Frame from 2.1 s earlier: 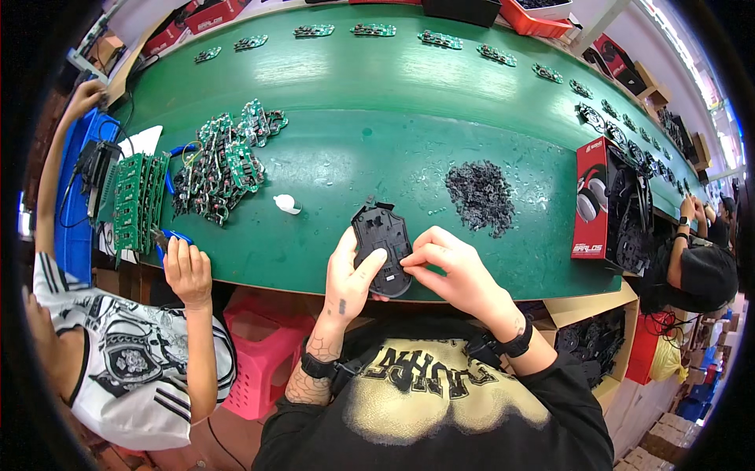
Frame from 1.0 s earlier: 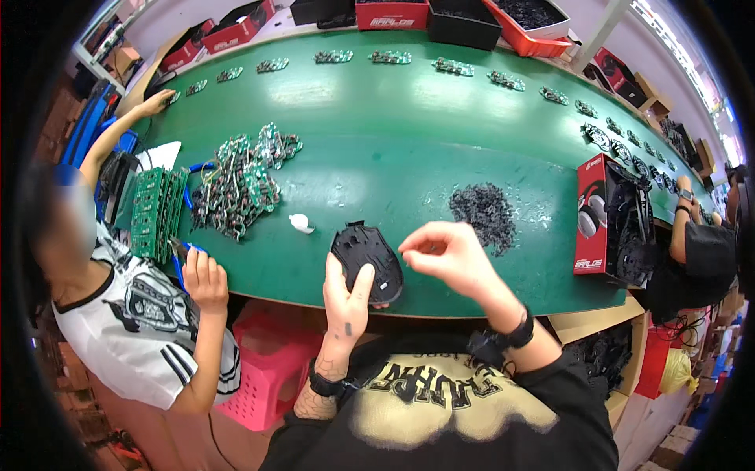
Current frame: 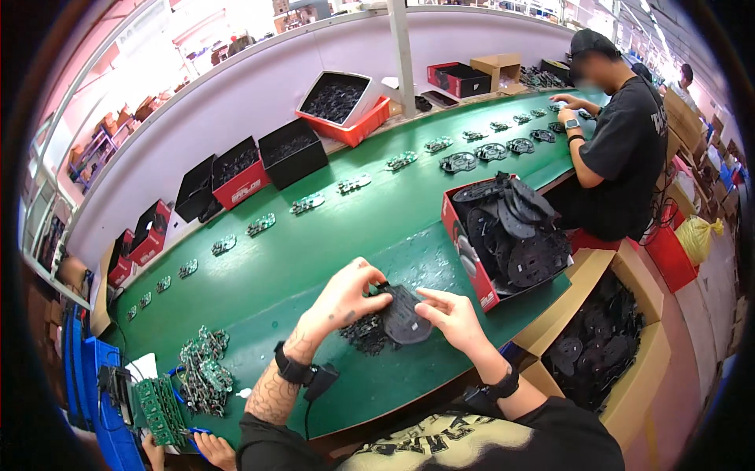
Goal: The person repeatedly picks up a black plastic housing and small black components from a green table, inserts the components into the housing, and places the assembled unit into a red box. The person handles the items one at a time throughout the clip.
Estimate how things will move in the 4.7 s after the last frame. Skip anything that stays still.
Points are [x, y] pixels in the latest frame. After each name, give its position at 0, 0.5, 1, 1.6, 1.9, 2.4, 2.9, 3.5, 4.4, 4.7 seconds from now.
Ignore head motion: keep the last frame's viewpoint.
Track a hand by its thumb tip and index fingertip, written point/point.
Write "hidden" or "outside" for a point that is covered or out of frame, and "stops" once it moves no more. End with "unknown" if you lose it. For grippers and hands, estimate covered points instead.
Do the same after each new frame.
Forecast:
black plastic mouse housing: [401, 314] [409, 181] [418, 170] stops
handful of small black components: hidden hidden hidden hidden [244, 182] [237, 171] [215, 169] [299, 338] [309, 343] [309, 343]
left hand: [386, 295]/[380, 279] [393, 179]/[380, 186] [237, 178]/[234, 175] [244, 198]/[249, 186] [258, 199]/[262, 186] [242, 171]/[232, 163] [225, 170]/[219, 168] [307, 335]/[297, 324] [286, 330]/[288, 311] [258, 230]/[258, 220]
right hand: [419, 311]/[419, 294] [449, 325]/[447, 320] [455, 326]/[452, 322] [463, 329]/[460, 325] [465, 333]/[463, 328] [464, 329]/[460, 325] [462, 320]/[458, 319] stops

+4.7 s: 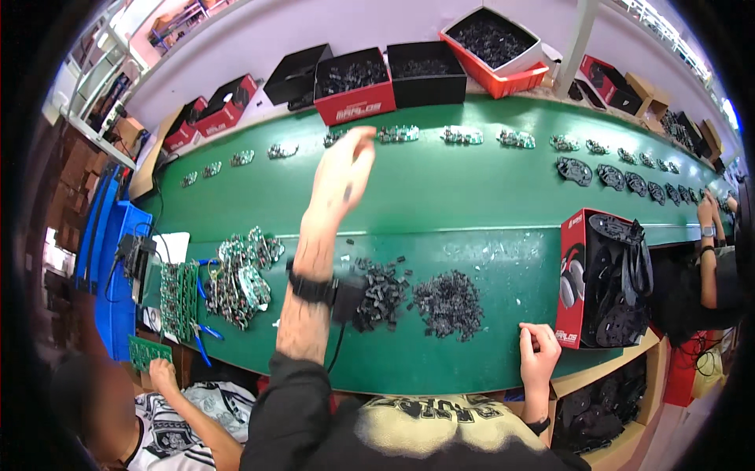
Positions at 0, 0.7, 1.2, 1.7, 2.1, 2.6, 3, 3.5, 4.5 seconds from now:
handful of small black components: hidden hidden [352, 68] [324, 87] [349, 263] [358, 286] [347, 295] stops
black plastic mouse housing: hidden hidden hidden hidden hidden hidden [633, 306] [660, 306] [661, 308]
left hand: [369, 147]/[371, 133] [357, 106]/[365, 103] [353, 68]/[343, 61] [338, 85]/[334, 90] [360, 257]/[347, 248] [352, 260]/[351, 251] [341, 277]/[337, 258] [339, 432]/[352, 433] [469, 427]/[486, 423]
right hand: [527, 331]/[525, 327] [523, 336]/[523, 330] [522, 332]/[523, 328] [529, 326]/[527, 322] [540, 334]/[539, 326] [644, 301]/[654, 294] [657, 304]/[668, 296] [673, 308]/[688, 306] [668, 302]/[680, 310]

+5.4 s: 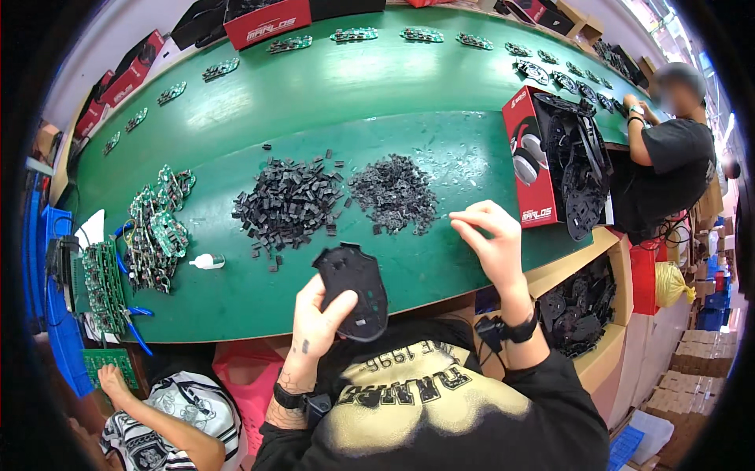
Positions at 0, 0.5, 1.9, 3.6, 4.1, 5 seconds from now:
black plastic mouse housing: [353, 292] [336, 274] [345, 266] [334, 259] [331, 260] [356, 251]
left hand: [357, 294]/[357, 271] [336, 275]/[333, 245] [343, 265]/[339, 237] [335, 260]/[328, 234] [331, 260]/[322, 233] [359, 255]/[343, 228]
right hand: [453, 232]/[453, 221] [437, 229]/[435, 219] [378, 285]/[373, 277] [381, 232]/[385, 226] [393, 247]/[390, 237] [380, 247]/[378, 223]

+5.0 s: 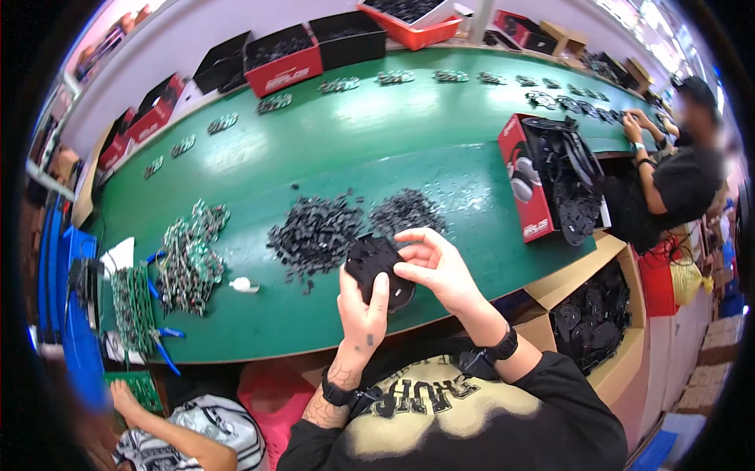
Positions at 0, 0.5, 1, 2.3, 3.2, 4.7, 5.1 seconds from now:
black plastic mouse housing: [380, 271] [439, 248] [439, 128] [532, 107] stops
black plastic mouse housing: [578, 214] [578, 214] [578, 214] [578, 214] [578, 214] [349, 283] [356, 279]
left hand: [382, 275]/[367, 253] [425, 235]/[424, 201] [427, 115]/[409, 116] [310, 273]/[296, 247] [536, 242]/[540, 222] [342, 289]/[330, 266] [350, 285]/[335, 262]
right hand: [400, 268]/[398, 247] [451, 238]/[442, 222] [439, 232]/[442, 228] [448, 235]/[448, 227] [448, 233]/[452, 224] [460, 243]/[458, 238] [398, 289]/[391, 281]

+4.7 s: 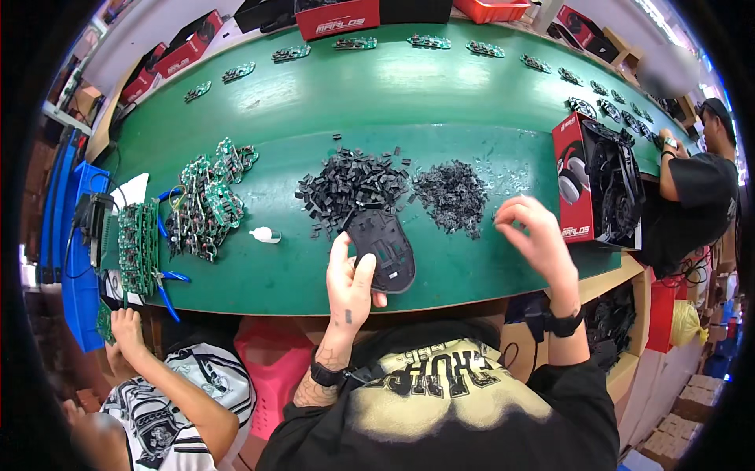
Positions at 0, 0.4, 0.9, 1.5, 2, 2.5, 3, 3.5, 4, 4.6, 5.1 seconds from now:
black plastic mouse housing: [381, 250] [390, 246] [394, 247] [388, 249] [383, 242] [404, 225] [461, 217] [483, 106] [545, 88] [570, 96] [570, 96]
black plastic mouse housing: hidden hidden hidden hidden hidden hidden hidden hidden [583, 170] [599, 167] [566, 116]
left hand: [372, 254]/[362, 228] [381, 251]/[367, 224] [384, 251]/[373, 225] [379, 252]/[366, 226] [373, 247]/[350, 221] [402, 240]/[366, 203] [456, 225]/[450, 167] [475, 90]/[461, 83] [535, 84]/[519, 75] [609, 181]/[618, 182] [569, 130]/[571, 119]
right hand: [500, 229]/[500, 223] [431, 264]/[425, 254] [425, 266]/[422, 258] [415, 251]/[415, 240] [417, 207]/[414, 197] [442, 215]/[444, 207] [476, 217]/[466, 197] [485, 226]/[490, 213] [481, 221]/[486, 214] [504, 220]/[512, 210] [512, 214]/[514, 204]

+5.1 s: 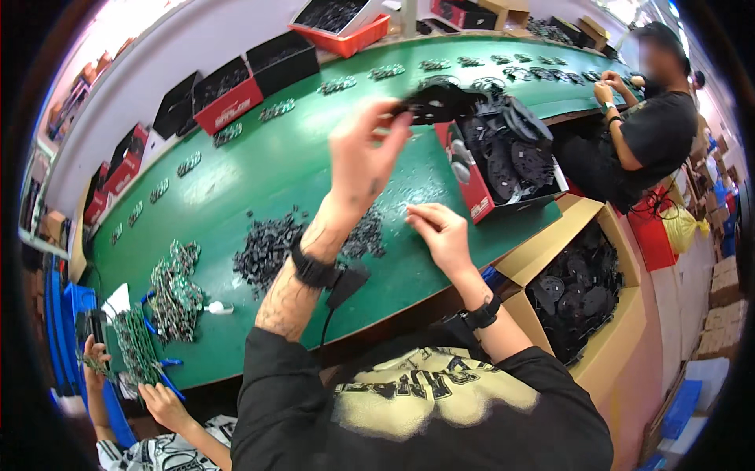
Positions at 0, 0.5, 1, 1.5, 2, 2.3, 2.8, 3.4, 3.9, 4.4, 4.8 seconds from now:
black plastic mouse housing: [440, 104] [341, 281] [349, 280] [339, 281] [305, 273] [305, 273] [328, 253] [346, 183] [371, 115] [436, 89] [436, 89]
black plastic mouse housing: hidden hidden hidden hidden hidden hidden [475, 102] [475, 102] [475, 102] [492, 105] [491, 142]
left hand: [405, 124]/[403, 113] [340, 309]/[342, 293] [345, 309]/[342, 291] [336, 309]/[332, 292] [305, 299]/[301, 282] [309, 295]/[302, 277] [330, 284]/[310, 259] [322, 172]/[316, 160] [355, 107]/[345, 111] [498, 127]/[483, 113] [489, 132]/[478, 113]
right hand: [413, 220]/[410, 210] [362, 300]/[355, 293] [358, 300]/[351, 292] [341, 299]/[344, 285] [310, 215]/[314, 210] [303, 271]/[305, 262] [334, 251]/[326, 239] [393, 211]/[393, 202] [377, 228]/[375, 222] [376, 230]/[374, 219] [385, 223]/[384, 213]

